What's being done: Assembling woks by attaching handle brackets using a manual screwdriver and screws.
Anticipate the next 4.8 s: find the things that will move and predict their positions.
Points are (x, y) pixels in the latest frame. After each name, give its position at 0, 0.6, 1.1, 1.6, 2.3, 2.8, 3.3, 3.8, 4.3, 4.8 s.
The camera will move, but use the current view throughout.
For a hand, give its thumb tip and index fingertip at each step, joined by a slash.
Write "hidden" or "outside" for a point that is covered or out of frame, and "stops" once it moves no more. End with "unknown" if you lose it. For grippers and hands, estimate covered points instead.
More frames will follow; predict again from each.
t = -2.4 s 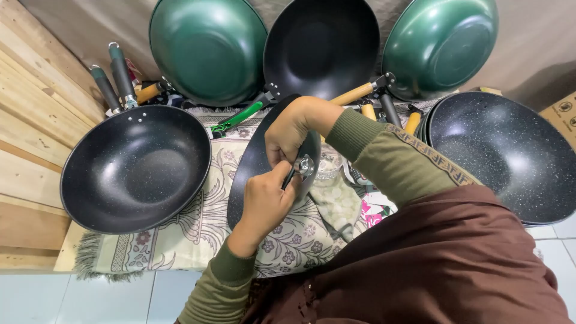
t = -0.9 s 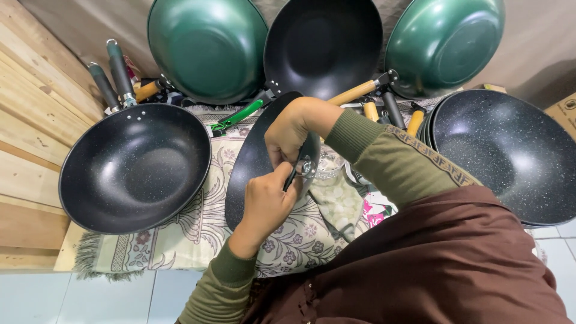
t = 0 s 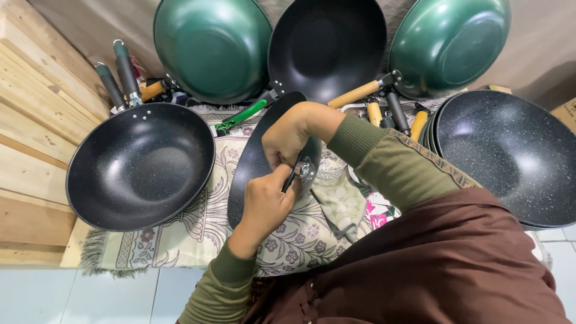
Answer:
green wok with dark speckled interior: (256, 160) (261, 161) (259, 162) (263, 160) (268, 153) (269, 147) stops
dark wok handle with chrome bracket and end cap: (296, 175) (302, 176) (294, 178) (294, 180) (293, 173) (284, 167) (287, 169) (286, 169) (287, 167) (285, 162)
left hand: (293, 179)/(287, 188) (302, 176)/(295, 184) (293, 181)/(284, 188) (294, 180)/(283, 191) (293, 174)/(285, 194) (285, 165)/(281, 191) (287, 166)/(290, 177) (286, 168)/(291, 175) (286, 167)/(289, 175) (285, 159)/(289, 173)
right hand: (295, 170)/(283, 180) (305, 164)/(301, 167) (289, 172)/(293, 175) (295, 175)/(301, 178) (300, 161)/(293, 164) (317, 129)/(316, 125) (320, 163)/(319, 161) (323, 160)/(323, 156) (313, 152)/(314, 144) (297, 162)/(296, 157)

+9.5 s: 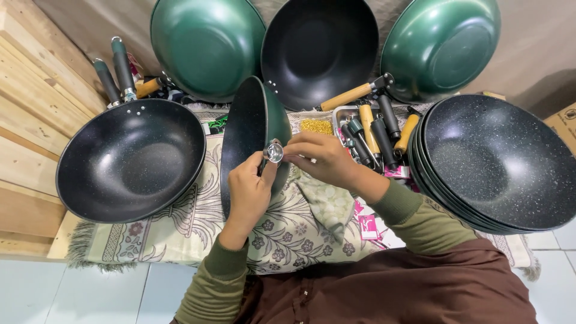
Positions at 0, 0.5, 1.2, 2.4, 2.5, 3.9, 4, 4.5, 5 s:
green wok with dark speckled interior: (254, 141) (253, 140) (252, 140) (254, 140) (253, 140) (258, 146) stops
dark wok handle with chrome bracket and end cap: (271, 157) (270, 153) (269, 154) (270, 152) (269, 152) (278, 165) (280, 169) (279, 166) (273, 163)
left hand: (269, 156)/(273, 171) (268, 153)/(273, 164) (267, 153)/(274, 165) (268, 152)/(274, 162) (268, 152)/(274, 162) (278, 164)/(277, 177) (280, 168)/(278, 177) (278, 165)/(274, 172) (271, 162)/(265, 168)
right hand: (285, 154)/(280, 153) (282, 156)/(283, 151) (279, 156)/(281, 150) (281, 153)/(278, 148) (283, 152)/(279, 151) (285, 140)/(276, 127) (284, 148)/(274, 143) (284, 144)/(288, 142) (287, 141)/(279, 139)

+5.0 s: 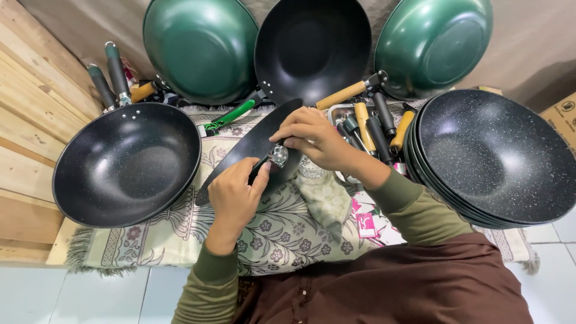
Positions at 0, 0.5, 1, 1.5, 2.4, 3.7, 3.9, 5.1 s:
green wok with dark speckled interior: (254, 149) (253, 149) (253, 148) (260, 138) (254, 137) (248, 155) stops
dark wok handle with chrome bracket and end cap: (268, 163) (264, 166) (264, 165) (242, 156) (239, 155) (271, 171) stops
left hand: (266, 162)/(261, 168) (268, 169)/(261, 168) (264, 165)/(260, 170) (242, 155)/(242, 168) (240, 152)/(240, 168) (269, 173)/(265, 181) stops
right hand: (281, 141)/(273, 139) (278, 147)/(272, 140) (277, 147)/(272, 142) (309, 132)/(307, 130) (315, 156)/(315, 155) (276, 153)/(275, 153) stops

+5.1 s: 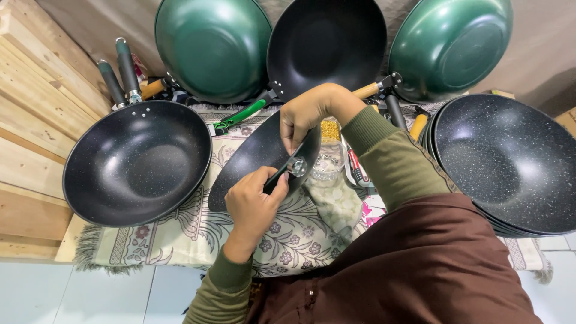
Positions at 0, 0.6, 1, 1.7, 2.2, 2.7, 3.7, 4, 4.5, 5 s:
dark wok handle with chrome bracket and end cap: (284, 174) (273, 169) (277, 168) (283, 176) (278, 178) (282, 179) (286, 180) (278, 174) stops
left hand: (283, 174)/(277, 182) (272, 167)/(267, 180) (276, 167)/(269, 181) (284, 170)/(276, 179) (281, 173)/(271, 181) (284, 174)/(274, 184) (284, 183)/(288, 184) (280, 174)/(285, 166) (278, 168)/(278, 160) (277, 168)/(277, 159)
right hand: (291, 154)/(289, 156) (276, 135)/(275, 132) (276, 113)/(276, 109) (280, 154)/(277, 156) (280, 163)/(280, 166) (285, 166)/(288, 166) (297, 163)/(289, 163) (307, 109)/(309, 103) (328, 155)/(328, 154) (323, 155)/(324, 155)

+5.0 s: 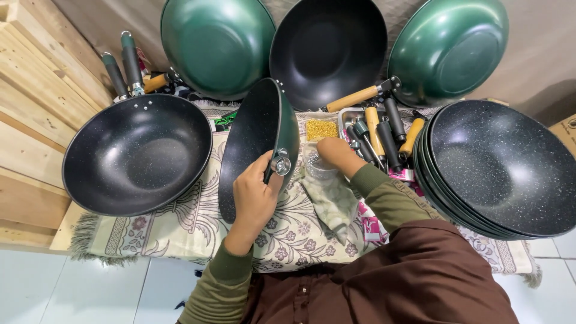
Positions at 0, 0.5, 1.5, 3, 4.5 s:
right hand: (323, 156)/(324, 155) (324, 154)/(325, 152) (306, 133)/(307, 127) (285, 143)/(285, 143) (285, 144)/(285, 144)

